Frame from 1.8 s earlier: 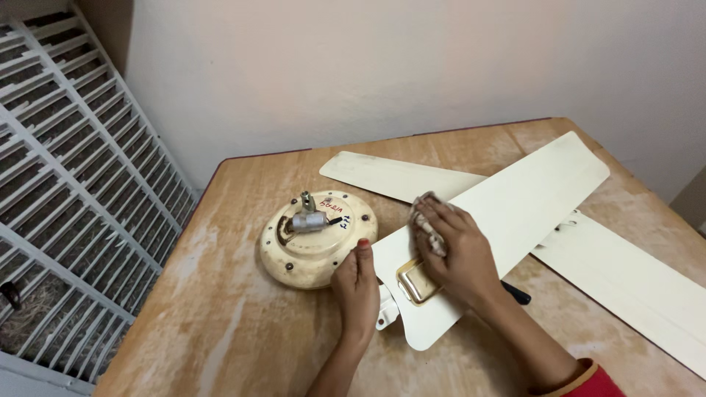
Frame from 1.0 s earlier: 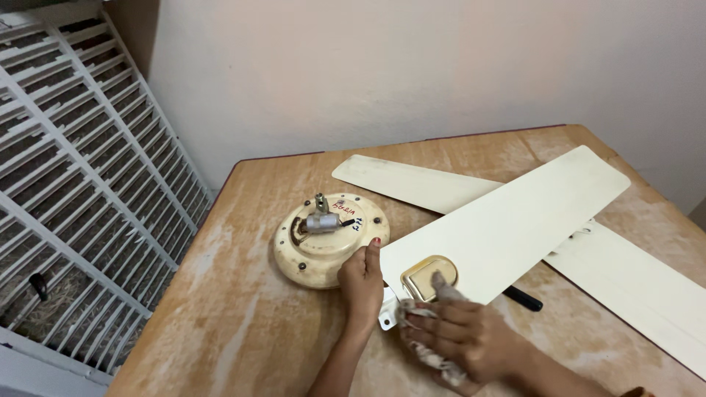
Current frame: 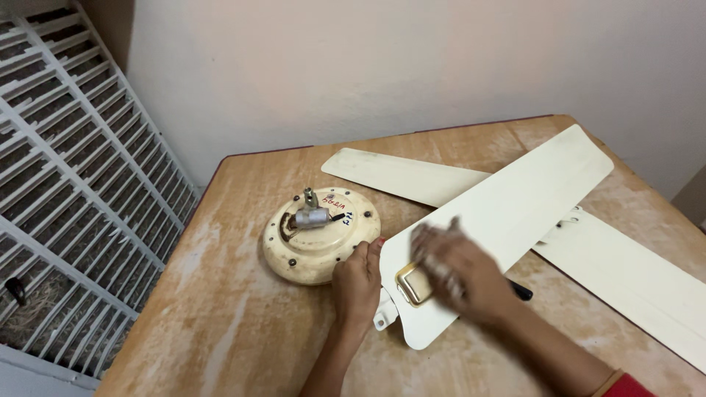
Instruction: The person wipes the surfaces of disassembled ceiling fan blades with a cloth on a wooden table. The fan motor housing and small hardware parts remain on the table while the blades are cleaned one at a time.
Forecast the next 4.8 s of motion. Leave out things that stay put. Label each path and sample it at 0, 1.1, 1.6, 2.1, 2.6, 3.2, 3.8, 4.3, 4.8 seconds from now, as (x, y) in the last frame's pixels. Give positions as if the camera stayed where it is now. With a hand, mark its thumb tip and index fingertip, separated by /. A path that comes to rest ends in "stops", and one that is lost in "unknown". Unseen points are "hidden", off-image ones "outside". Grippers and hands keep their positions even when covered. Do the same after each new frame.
cream fan blade with gold ornament: (499, 224) (500, 227) (505, 237) (451, 260) (449, 261) (444, 266) (440, 263) stops
dirty crumpled cloth: (439, 262) (479, 215) (460, 228) (419, 248) (425, 249) (474, 231) (433, 253) (457, 246) (425, 267)
left hand: (378, 241)/(377, 258) (393, 257)/(378, 268) (394, 255)/(383, 237) (403, 259)/(390, 240) (427, 292)/(384, 232) (430, 287)/(393, 238) (441, 292)/(390, 236) (431, 285)/(389, 234) (433, 288)/(389, 233)
right hand: (433, 275)/(425, 252) (471, 184)/(475, 191) (448, 187)/(463, 212) (403, 221)/(420, 239) (395, 276)/(396, 236) (465, 242)/(474, 201) (415, 284)/(419, 235) (449, 260)/(436, 248) (407, 324)/(388, 295)

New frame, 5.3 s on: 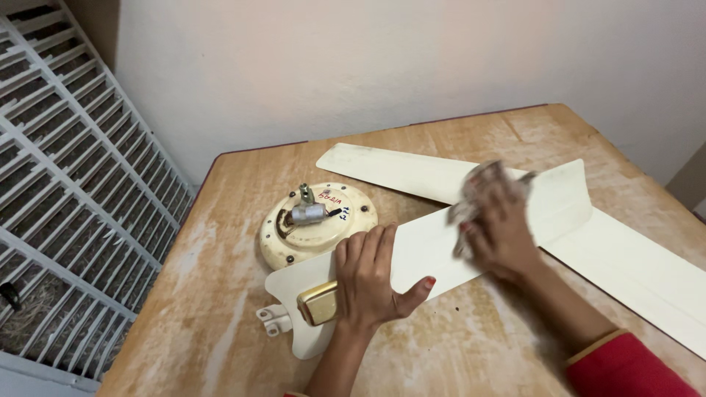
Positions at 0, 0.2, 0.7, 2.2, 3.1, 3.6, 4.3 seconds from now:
cream fan blade with gold ornament: (436, 251) (439, 254) (442, 256) (351, 297) (339, 294) stops
dirty crumpled cloth: (483, 201) (424, 237) (500, 209) (433, 264) (453, 224) (422, 276) (414, 243)
left hand: (434, 277)/(390, 227) (433, 276)/(389, 228) (427, 270)/(392, 229) (409, 260)/(402, 230) (402, 249)/(383, 222) (397, 246)/(382, 221) (382, 245)/(379, 218)
right hand: (463, 221)/(466, 185) (409, 275)/(400, 233) (480, 217)/(506, 192) (428, 278)/(427, 228) (442, 228)/(458, 192) (415, 287)/(414, 247) (407, 258)/(419, 217)

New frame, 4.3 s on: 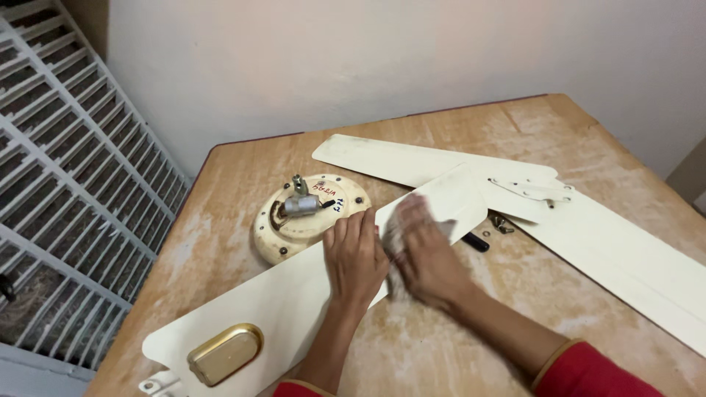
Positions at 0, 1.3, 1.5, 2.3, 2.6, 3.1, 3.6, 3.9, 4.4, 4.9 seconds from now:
cream fan blade with gold ornament: (325, 283) (329, 281) (329, 280) (326, 283) (325, 281) (322, 280) (330, 276) (329, 280) (348, 263) (368, 252)
dirty crumpled cloth: (406, 234) (438, 214) (413, 238) (442, 213) (416, 244) (424, 230) (398, 266) (419, 220) (413, 252) (456, 261)
left hand: (373, 235)/(371, 208) (368, 231)/(369, 211) (368, 233)/(369, 207) (399, 242)/(373, 210) (406, 243)/(373, 209) (411, 243)/(370, 206) (411, 245)/(372, 208) (414, 250)/(378, 209) (410, 271)/(393, 232) (281, 265)/(180, 307)
right hand: (399, 248)/(411, 207) (428, 212)/(450, 181) (404, 240)/(415, 195) (429, 211)/(469, 177) (399, 263)/(420, 227) (411, 241)/(440, 201) (389, 289)/(384, 285) (415, 245)/(409, 187) (417, 230)/(415, 224) (456, 226)/(462, 224)

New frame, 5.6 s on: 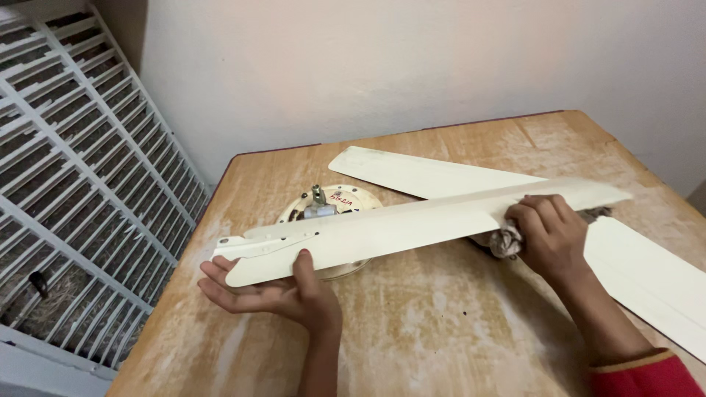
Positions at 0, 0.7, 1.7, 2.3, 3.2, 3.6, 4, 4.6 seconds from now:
dirty crumpled cloth: (507, 240) (510, 249) (424, 204) (390, 243) (386, 273) (395, 243) (373, 242) (430, 196)
left hand: (298, 260)/(203, 286) (341, 261)/(272, 282) (376, 272)/(328, 287) (388, 274)/(337, 288) (300, 284)/(323, 297) (312, 279)/(332, 302) (331, 278)/(347, 293) (330, 285)/(348, 290)
right hand: (510, 215)/(513, 211) (513, 237)/(495, 218) (436, 206)/(430, 191) (408, 298)/(381, 211) (398, 304)/(377, 257) (406, 241)/(390, 231) (391, 247)/(387, 246) (433, 202)/(446, 206)

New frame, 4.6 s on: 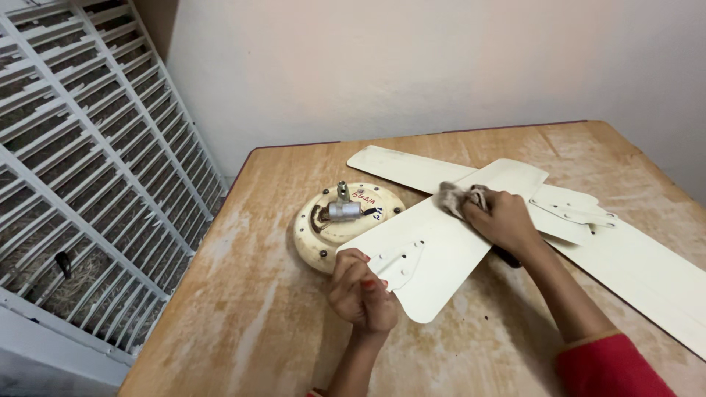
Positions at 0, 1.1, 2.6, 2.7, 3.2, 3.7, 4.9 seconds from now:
cream fan blade with gold ornament: (452, 228) (452, 226) (466, 228) (467, 228) (501, 216) (499, 214) (470, 215)
dirty crumpled cloth: (459, 200) (433, 240) (429, 205) (433, 203) (482, 180) (447, 198) (409, 224)
left hand: (370, 280)/(381, 287) (367, 277)/(383, 292) (431, 315)/(422, 320) (446, 336)/(426, 336) (457, 347)/(431, 309) (446, 245)/(422, 211) (423, 236)/(393, 205)
right hand: (463, 206)/(474, 211) (452, 248)/(450, 253) (431, 209)/(430, 198) (437, 207)/(436, 193) (478, 169)/(490, 180) (435, 191)/(459, 203) (405, 249)/(410, 201)

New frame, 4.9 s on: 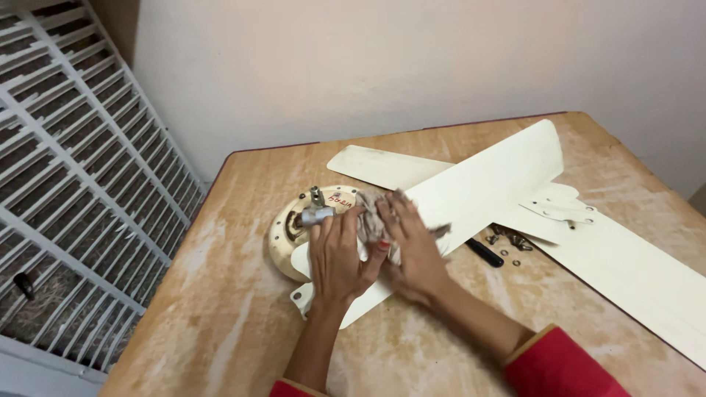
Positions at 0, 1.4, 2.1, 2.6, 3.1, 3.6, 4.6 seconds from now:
cream fan blade with gold ornament: (439, 215) (432, 215) (431, 213) (436, 215) (437, 228) (388, 288) (367, 267)
dirty crumpled cloth: (381, 226) (443, 196) (451, 190) (385, 232) (463, 197) (394, 257) (432, 288)
left hand: (391, 240)/(361, 209) (393, 244)/(360, 212) (399, 249)/(367, 209) (405, 253)/(367, 220) (364, 234)/(340, 246) (376, 252)/(353, 272) (390, 267)/(370, 237)
right hand: (378, 253)/(380, 203) (424, 209)/(471, 181) (434, 201)/(478, 179) (384, 255)/(388, 204) (463, 198)/(480, 187) (384, 261)/(412, 251) (395, 328)/(382, 315)

